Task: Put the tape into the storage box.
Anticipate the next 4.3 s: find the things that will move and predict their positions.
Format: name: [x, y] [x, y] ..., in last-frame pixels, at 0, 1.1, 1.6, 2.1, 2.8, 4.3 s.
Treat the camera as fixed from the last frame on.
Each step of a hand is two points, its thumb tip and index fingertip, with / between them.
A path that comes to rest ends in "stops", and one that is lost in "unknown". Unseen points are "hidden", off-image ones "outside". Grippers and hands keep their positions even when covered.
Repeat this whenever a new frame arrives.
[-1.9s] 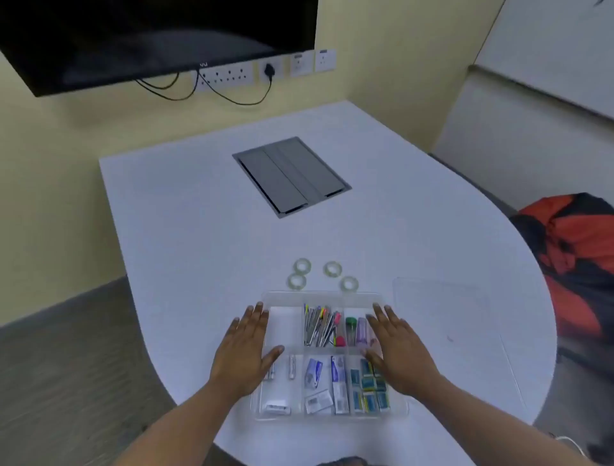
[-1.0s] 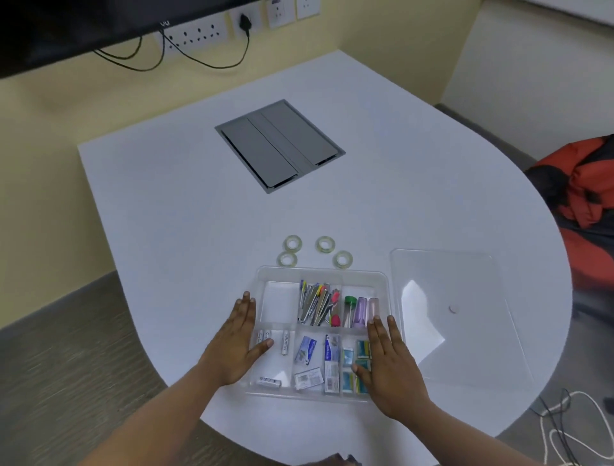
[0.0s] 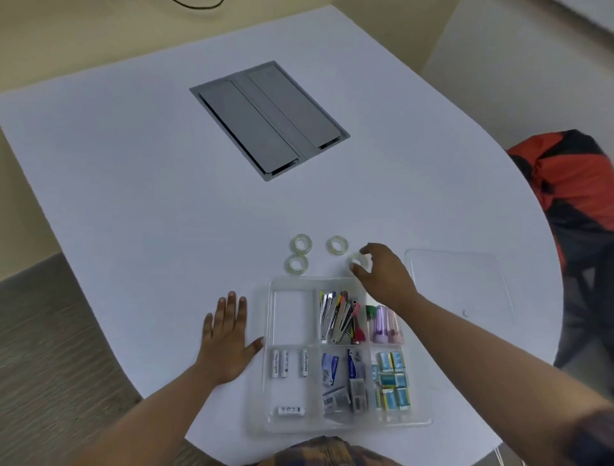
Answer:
clear tape roll: [360, 262] [303, 318] [301, 327] [298, 323] stops
clear tape roll: [296, 264] [296, 264] [296, 264] [295, 264] [309, 257] [290, 310]
left hand: [262, 334]/[235, 298] [262, 334]/[239, 296] [263, 334]/[239, 297] [260, 333]/[240, 297] [259, 332]/[240, 297] [256, 279]/[248, 267]
right hand: [352, 265]/[362, 251] [299, 328]/[293, 298] [295, 323]/[294, 304] [300, 260]/[294, 260] [309, 265]/[309, 261] [323, 300]/[334, 265]

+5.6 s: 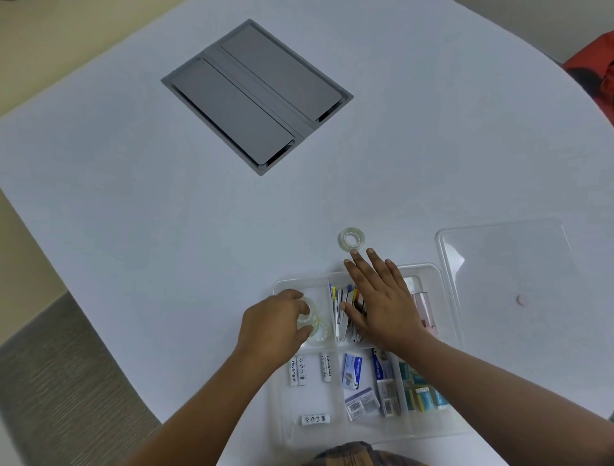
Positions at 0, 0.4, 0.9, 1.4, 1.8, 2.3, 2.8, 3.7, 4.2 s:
clear tape roll: [351, 239] [351, 239] [353, 240] [338, 228] [311, 302] [316, 298] [309, 304] hidden hidden
left hand: [312, 322]/[309, 308] [307, 280]/[302, 268] [343, 249]/[358, 221] [341, 240]/[335, 216] [315, 323]/[310, 312] [292, 307]/[275, 279] [268, 333]/[227, 297] stops
right hand: [343, 298]/[349, 260] [343, 297]/[349, 260] [343, 296]/[349, 258] [343, 298]/[348, 260] [342, 296]/[347, 267] [336, 321]/[330, 310] [318, 306]/[312, 292] [309, 317]/[300, 313] [325, 321]/[311, 323]

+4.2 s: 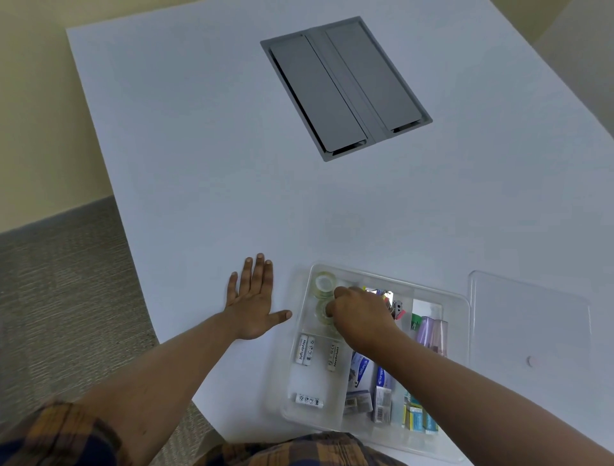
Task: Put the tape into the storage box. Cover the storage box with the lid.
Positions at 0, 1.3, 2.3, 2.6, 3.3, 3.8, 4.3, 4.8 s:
clear plastic lid: [531, 361] [531, 361] [528, 362] [549, 348] [501, 283] [389, 342] [382, 338] [376, 346]
left hand: [291, 310]/[266, 261] [292, 309]/[265, 261] [468, 398]/[456, 327] [490, 394]/[485, 323] [432, 227]/[428, 189] [335, 307]/[307, 262] [331, 316]/[312, 276] [314, 395]/[311, 298]
right hand: [348, 314]/[333, 311] [337, 326]/[322, 307] [478, 442]/[474, 432] [547, 444]/[546, 431] outside [514, 328]/[530, 308] [437, 350]/[468, 310] [415, 406]/[458, 323]

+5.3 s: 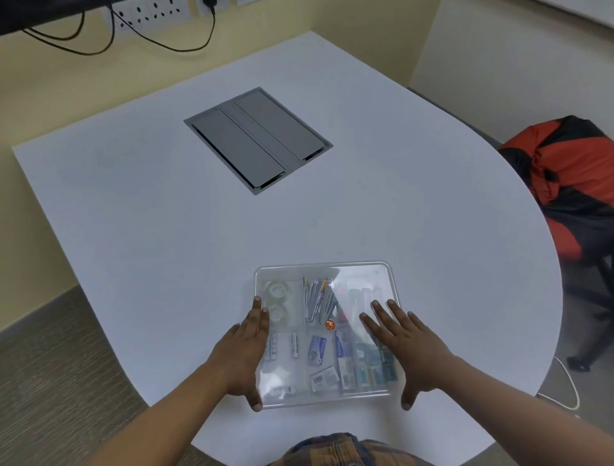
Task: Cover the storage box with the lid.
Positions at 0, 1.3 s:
clear plastic lid: [329, 327] [329, 296]
clear compartment storage box: [328, 333] [329, 307]
left hand: [269, 405]/[264, 303] [264, 318]/[271, 241]
right hand: [396, 406]/[369, 309] [385, 324]/[382, 246]

